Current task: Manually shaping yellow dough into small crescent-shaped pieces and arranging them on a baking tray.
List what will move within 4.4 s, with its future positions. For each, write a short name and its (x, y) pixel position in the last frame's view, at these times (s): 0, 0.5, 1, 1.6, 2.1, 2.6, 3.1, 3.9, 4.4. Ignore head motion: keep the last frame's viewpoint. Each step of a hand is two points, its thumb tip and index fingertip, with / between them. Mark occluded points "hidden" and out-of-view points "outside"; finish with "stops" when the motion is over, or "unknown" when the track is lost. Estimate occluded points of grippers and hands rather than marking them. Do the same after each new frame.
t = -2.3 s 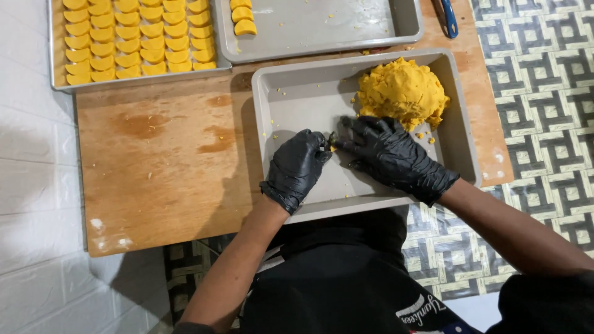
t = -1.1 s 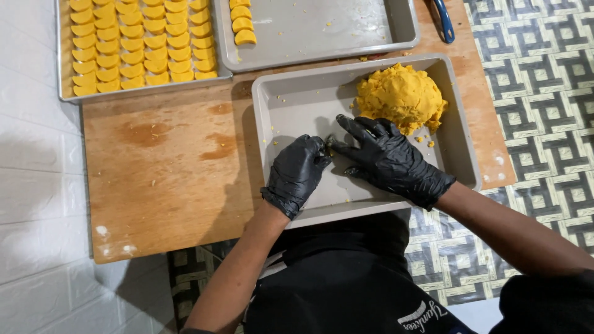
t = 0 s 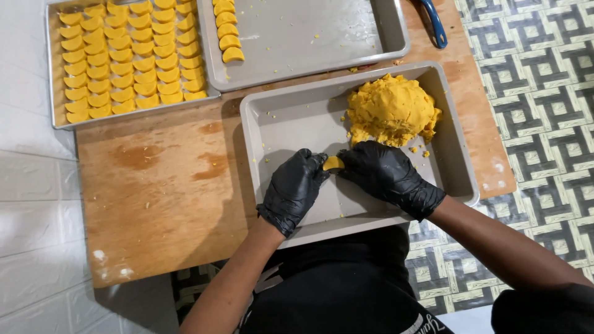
small metal crescent cutter: (331, 164) (332, 164) (333, 166) (333, 166) (333, 165) (321, 147) (303, 141) (307, 142) (283, 150)
yellow dough crescent: (333, 163) (334, 163) (334, 164) (334, 165) (334, 165) (330, 173) (327, 169) (332, 176) (313, 135)
left hand: (330, 170)/(325, 156) (328, 169)/(327, 161) (326, 172)/(324, 165) (328, 172)/(328, 165) (326, 171)/(327, 163) (316, 148)/(308, 134) (303, 145)/(290, 130) (302, 145)/(290, 130) (279, 151)/(264, 133)
right hand: (341, 171)/(342, 157) (340, 170)/(340, 158) (340, 174)/(339, 157) (340, 173)/(340, 161) (342, 171)/(341, 157) (338, 164)/(336, 136) (329, 175)/(319, 160) (333, 182)/(332, 170) (313, 140)/(310, 125)

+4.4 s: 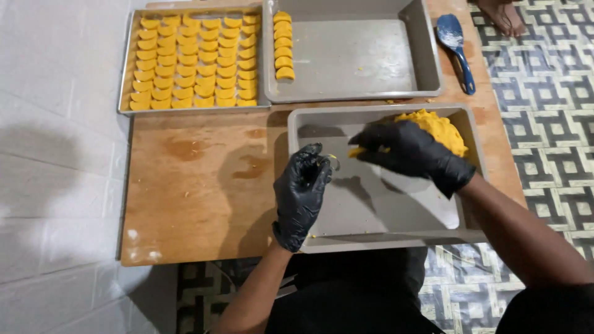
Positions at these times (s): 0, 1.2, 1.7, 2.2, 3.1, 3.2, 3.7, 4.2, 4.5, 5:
small metal crescent cutter: (330, 161) (320, 156) (321, 154) (346, 177) stops
yellow dough crescent: (356, 152) (280, 86) stops
left hand: (326, 161)/(316, 144) (320, 161)/(312, 145) (320, 161)/(317, 148) (342, 174)/(343, 159) (345, 169)/(343, 168) (345, 169)/(342, 168) (341, 168)/(337, 170) (344, 170)/(339, 165) (342, 171)/(336, 170) (343, 171)/(338, 158)
right hand: (356, 156)/(354, 143) (284, 85)/(276, 77) (298, 75)/(289, 60) (387, 169)/(381, 155) (374, 149)/(371, 139) (377, 142)/(375, 131) (372, 163)/(369, 151) (377, 169)/(375, 156) (384, 161)/(382, 140) (385, 153)/(369, 141)

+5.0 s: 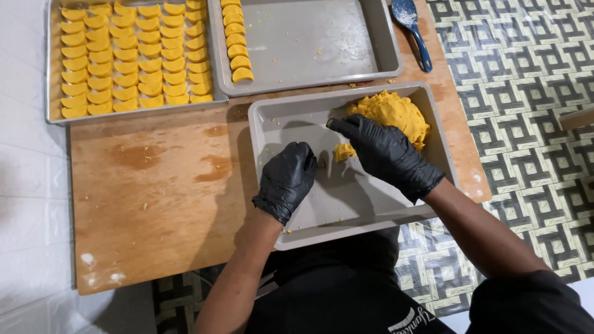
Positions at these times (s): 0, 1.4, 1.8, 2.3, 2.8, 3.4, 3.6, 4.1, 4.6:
yellow dough crescent: (343, 151) hidden (339, 153) (322, 164) (324, 170) (328, 167) (328, 168) (327, 169) (319, 168)
left hand: (313, 159)/(306, 146) (324, 167)/(315, 161) (326, 168)/(318, 152) (325, 169)/(318, 155) (324, 171)/(321, 161) (328, 170)/(325, 166) (325, 169)/(324, 170) (323, 181)/(319, 161) (323, 200)/(316, 173)
right hand: (353, 137)/(336, 127) (327, 151)/(325, 147) (336, 159)/(329, 145) (320, 167)/(317, 160) (324, 165)/(320, 164) (338, 167)/(334, 162) (341, 171)/(341, 166) (349, 165)/(343, 156) (331, 179)/(336, 168)

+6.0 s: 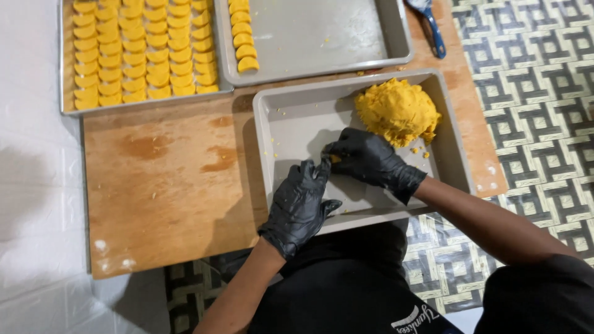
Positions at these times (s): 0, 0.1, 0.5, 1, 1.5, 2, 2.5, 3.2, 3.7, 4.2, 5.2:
left hand: (338, 202)/(327, 161) (336, 201)/(329, 161) (335, 205)/(331, 158) (327, 170)/(314, 141) (333, 165)/(326, 162) (334, 167)/(330, 156) (337, 167)/(330, 161) (334, 165)/(332, 156) (335, 165)/(333, 157) (333, 167)/(331, 154) (332, 167)/(330, 165)
right hand: (326, 166)/(324, 149) (329, 169)/(324, 150) (332, 173)/(335, 150) (341, 170)/(335, 159) (336, 171)/(335, 156) (352, 163)/(343, 148) (354, 160)/(349, 151) (344, 163)/(337, 153) (340, 166)/(334, 163) (374, 146)/(359, 141) (334, 168)/(332, 156)

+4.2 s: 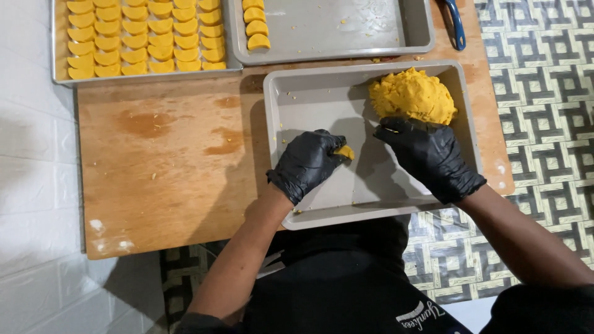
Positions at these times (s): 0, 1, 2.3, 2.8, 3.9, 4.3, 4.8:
left hand: (346, 156)/(343, 142) (345, 156)/(342, 153) (342, 156)/(337, 156) (333, 157)/(331, 151) (332, 158)/(326, 143) (332, 157)/(326, 147) (334, 158)/(332, 145)
right hand: (392, 137)/(376, 130) (347, 157)/(347, 144) (357, 176)/(362, 153) (356, 170)/(347, 137) (348, 181)/(339, 150) (349, 188)/(338, 155) (347, 154)/(345, 141)

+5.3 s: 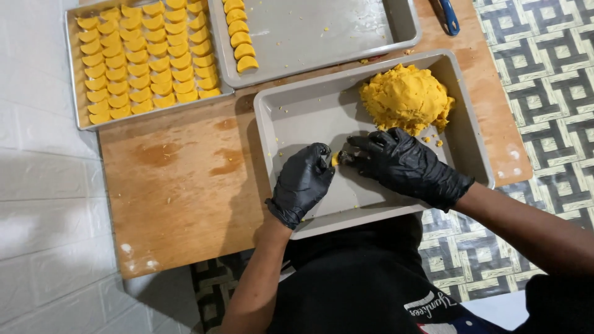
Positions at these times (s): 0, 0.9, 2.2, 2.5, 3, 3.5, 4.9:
small metal crescent cutter: (334, 160) (340, 158) (341, 158) (341, 158) (340, 157) (332, 139) (324, 136)
yellow dough crescent: (335, 160) (342, 157) (342, 156) (342, 157) (341, 156) (339, 166) (345, 171)
left hand: (331, 168)/(328, 152) (336, 165)/(333, 159) (338, 163)/(334, 153) (336, 166)/(335, 151) (336, 164)/(336, 147) (323, 138)/(321, 129) (312, 139)/(310, 127)
right hand: (355, 169)/(347, 158) (349, 166)/(342, 143) (349, 165)/(345, 146) (349, 164)/(345, 148) (349, 161)/(345, 146) (345, 157)/(342, 131) (343, 169)/(338, 165)

